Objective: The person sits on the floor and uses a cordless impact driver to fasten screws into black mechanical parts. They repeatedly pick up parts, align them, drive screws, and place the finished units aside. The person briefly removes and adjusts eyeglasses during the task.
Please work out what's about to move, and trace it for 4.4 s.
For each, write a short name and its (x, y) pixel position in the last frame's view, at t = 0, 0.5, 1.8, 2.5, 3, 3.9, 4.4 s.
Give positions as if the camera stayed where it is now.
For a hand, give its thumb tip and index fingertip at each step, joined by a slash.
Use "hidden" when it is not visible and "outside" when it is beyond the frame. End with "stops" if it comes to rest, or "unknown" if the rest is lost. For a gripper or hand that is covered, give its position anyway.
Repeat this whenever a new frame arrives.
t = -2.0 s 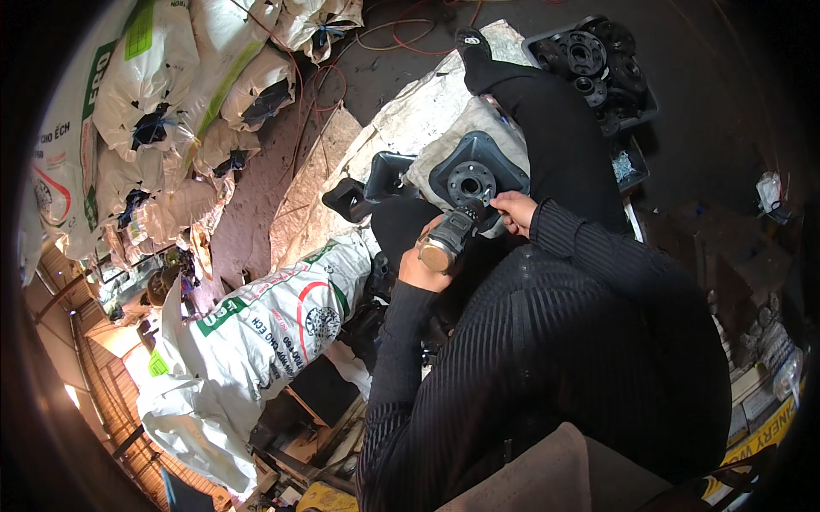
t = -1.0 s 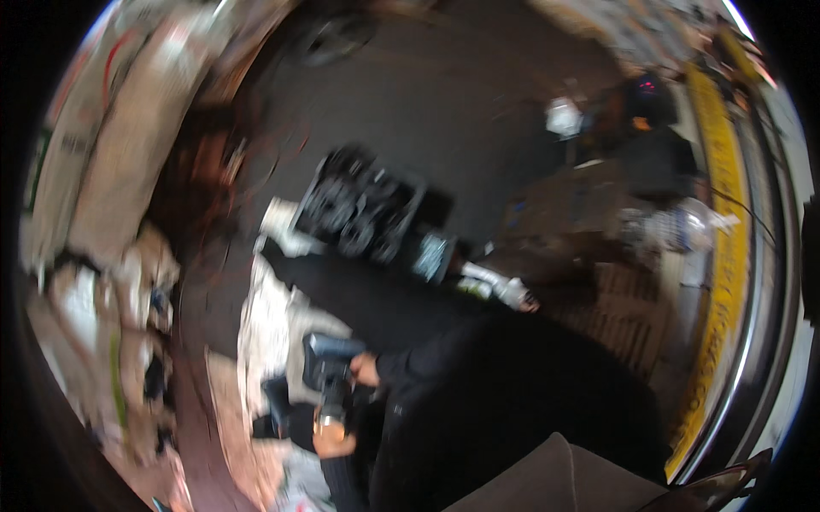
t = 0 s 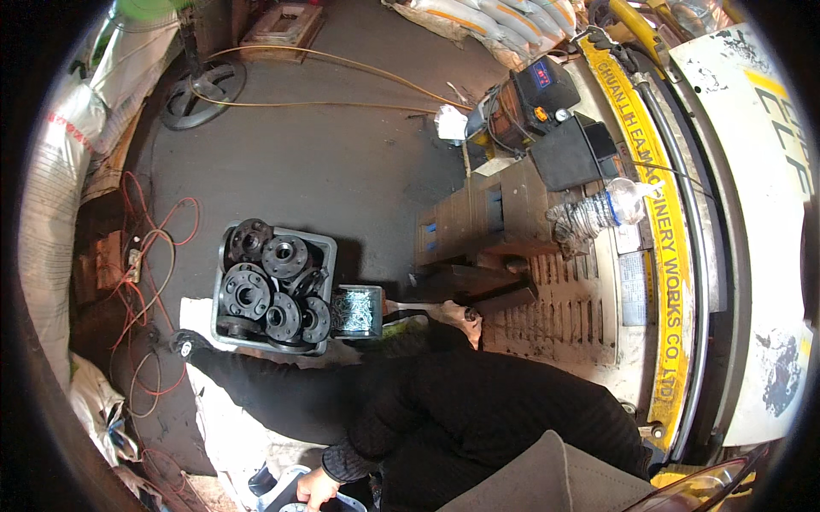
black square horn with flange: (301, 495) (269, 482) outside outside (305, 508) (297, 496) (278, 500)
black square plastic horn: hidden hidden outside (354, 502) outside (305, 445) (305, 445)
black round flange with holes: hidden hidden hidden (272, 254) (256, 459) (308, 461) (310, 469)
left hand: (276, 469)/(250, 470) (273, 477)/(252, 482) (422, 489)/(420, 497) (357, 502)/(357, 505) outside (304, 482)/(296, 499) (285, 506)/(295, 502)
right hand: outside/(319, 509) outside/(304, 511) (272, 196)/(278, 184) (278, 232)/(271, 228) (254, 450)/(249, 444) (321, 452)/(313, 452) (310, 442)/(303, 443)

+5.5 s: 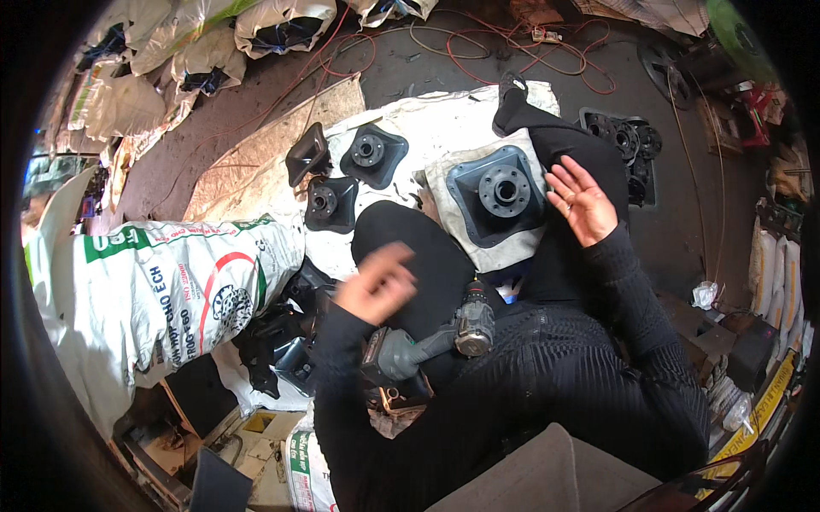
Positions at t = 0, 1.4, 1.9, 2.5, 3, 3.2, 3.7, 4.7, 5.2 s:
grey cordless impact driver: (459, 330) (478, 294) (479, 320) (430, 247) (445, 231) (455, 240) (455, 263) (463, 247) (466, 249)
black round flange with holes: (505, 191) (505, 191) (505, 191) (482, 193) (475, 199) (483, 203) (486, 220) (482, 203) (486, 201)
left hand: (400, 292)/(400, 261) (491, 334)/(492, 294) (475, 355)/(494, 303) (449, 285)/(434, 244) (462, 263)/(447, 223) (468, 268)/(459, 225) (471, 286)/(463, 238) (465, 275)/(462, 242) (465, 271)/(459, 240)
right hand: (568, 192)/(563, 160) (558, 249)/(563, 200) (553, 286)/(507, 251) (516, 183)/(520, 177) (505, 188)/(499, 191) (514, 199)/(510, 197) (515, 222)/(511, 214) (505, 191)/(507, 191) (510, 189)/(505, 179)

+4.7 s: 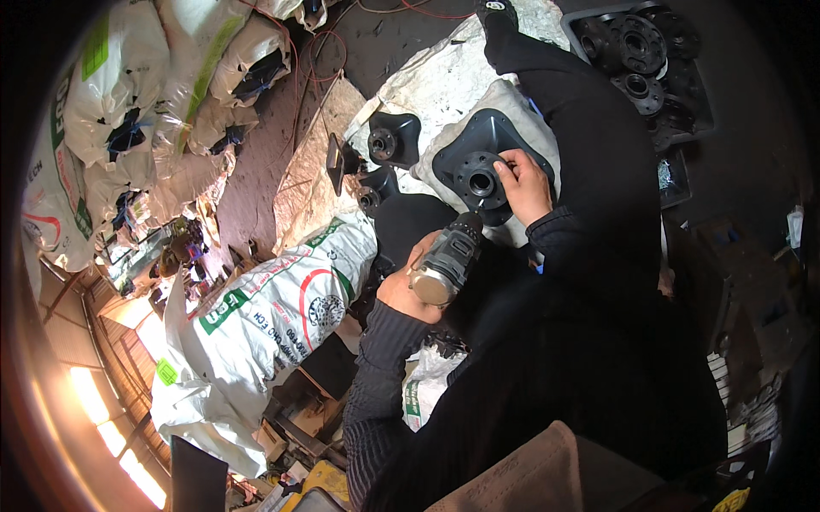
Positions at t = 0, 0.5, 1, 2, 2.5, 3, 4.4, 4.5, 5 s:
grey cordless impact driver: (446, 260) (454, 256) (451, 259) (423, 296) (475, 300) (475, 295) (483, 292) (482, 293) (433, 327)
black square plastic horn: (489, 161) (489, 158) (487, 169) (491, 178) stops
handful of silver screws: hidden hidden hidden hidden hidden hidden (672, 193) (669, 192) (656, 220)
left hand: (441, 296)/(434, 265) (445, 288)/(437, 257) (458, 287)/(444, 256) (435, 302)/(431, 281) (469, 325)/(463, 282) (477, 318)/(470, 273) (476, 317)/(474, 277) (475, 317)/(473, 278) (460, 344)/(448, 316)
right hand: (498, 166)/(504, 162) (499, 166)/(491, 154) (498, 167)/(492, 154) (523, 202)/(515, 182) (647, 147)/(650, 142) (627, 154)/(650, 140) (673, 180)/(664, 165) (670, 176)/(662, 162) (674, 205)/(650, 177)

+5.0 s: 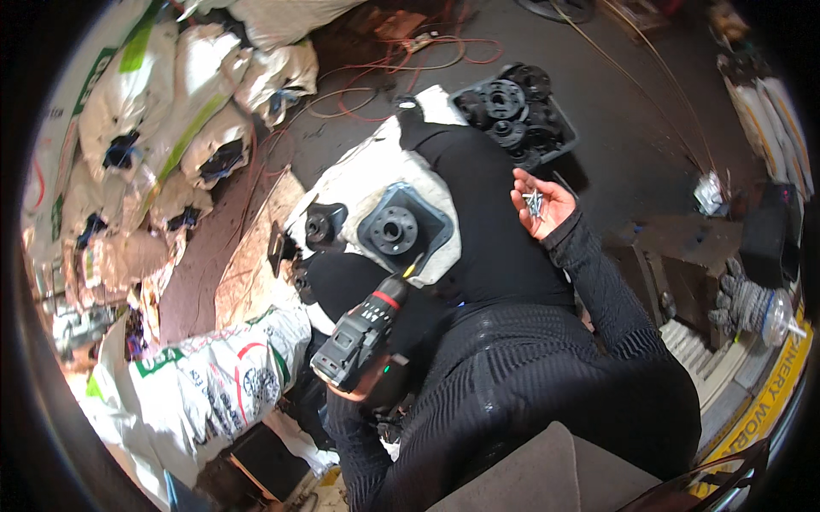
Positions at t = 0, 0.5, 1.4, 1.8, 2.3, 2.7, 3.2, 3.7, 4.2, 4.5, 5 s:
grey cordless impact driver: (359, 335) (379, 330) (361, 340) (374, 344) (333, 298) (335, 279) (350, 279) (367, 244) (374, 232) (376, 234) (389, 254)
handful of silver screws: (533, 204) (445, 243) (436, 261) (440, 262) hidden hidden hidden hidden hidden hidden hidden
left hand: (387, 356)/(371, 321) (398, 343)/(379, 308) (385, 361)/(361, 320) (381, 358)/(365, 316) (349, 313)/(328, 280) (352, 296)/(332, 261) (363, 296)/(352, 261) (367, 270)/(366, 225) (368, 255)/(368, 226) (362, 257)/(357, 238) (378, 277)/(383, 230)
right hand: (542, 185)/(516, 174) (445, 223)/(414, 223) (418, 262)/(412, 264) (418, 269)/(415, 271) (437, 218)/(427, 222) (422, 221)/(423, 227) (416, 216)/(421, 232) (413, 218)/(419, 235) (410, 223)/(418, 238) stops

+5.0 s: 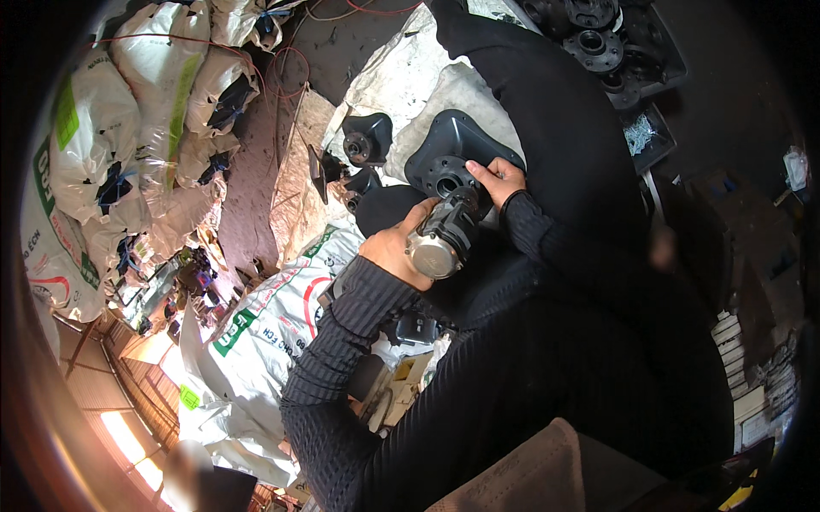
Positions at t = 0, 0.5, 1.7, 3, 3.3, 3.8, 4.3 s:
grey cordless impact driver: (446, 233) (429, 261) (437, 299) (386, 241) (403, 242) (390, 259) (433, 310)
black square plastic horn: (460, 157) (457, 160) (452, 175) (459, 162) stops
handful of silver screws: hidden hidden (486, 220) hidden hidden hidden (502, 216)
left hand: (436, 264)/(435, 201) (444, 294)/(432, 252) (447, 306)/(428, 276) (392, 268)/(379, 238) (415, 250)/(417, 214) (410, 280)/(407, 251) (452, 315)/(433, 289)
right hand: (468, 163)/(486, 182) (474, 153)/(483, 159) (472, 180)/(451, 208) (473, 169)/(476, 167) (470, 170)/(472, 168) (467, 163)/(474, 150) (495, 200)/(484, 192)

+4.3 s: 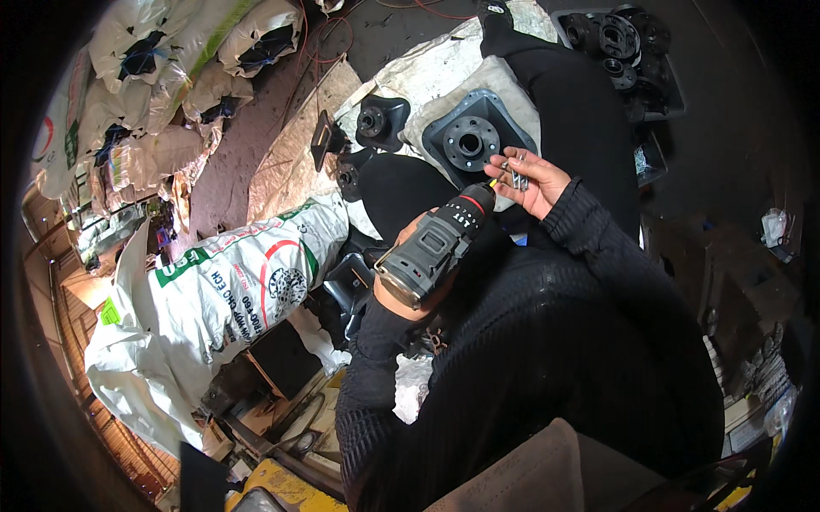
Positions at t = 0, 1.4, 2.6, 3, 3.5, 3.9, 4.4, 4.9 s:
grey cordless impact driver: (433, 247) (418, 225) (408, 212) (403, 155) (421, 155) (423, 154) (470, 266) (313, 329)
black square plastic horn: (478, 137) (478, 137) (478, 137) (483, 132) (482, 131) (484, 132) (487, 131) (325, 109)
black round flange with holes: (470, 143) (470, 143) (470, 143) (469, 152) (467, 154) (468, 154) (478, 141) (333, 100)
left hand: (449, 261)/(441, 218) (430, 248)/(429, 197) (414, 229)/(423, 186) (410, 176)/(416, 151) (411, 167)/(419, 133) (420, 155)/(424, 142) (457, 295)/(466, 236) (272, 487)/(241, 470)
right hand: (513, 161)/(504, 152) (501, 162)/(494, 166) (511, 152)/(497, 156) (491, 146)/(492, 149) (480, 153)/(482, 154) (481, 155)/(481, 155) (494, 129)/(496, 137) (335, 92)/(345, 86)

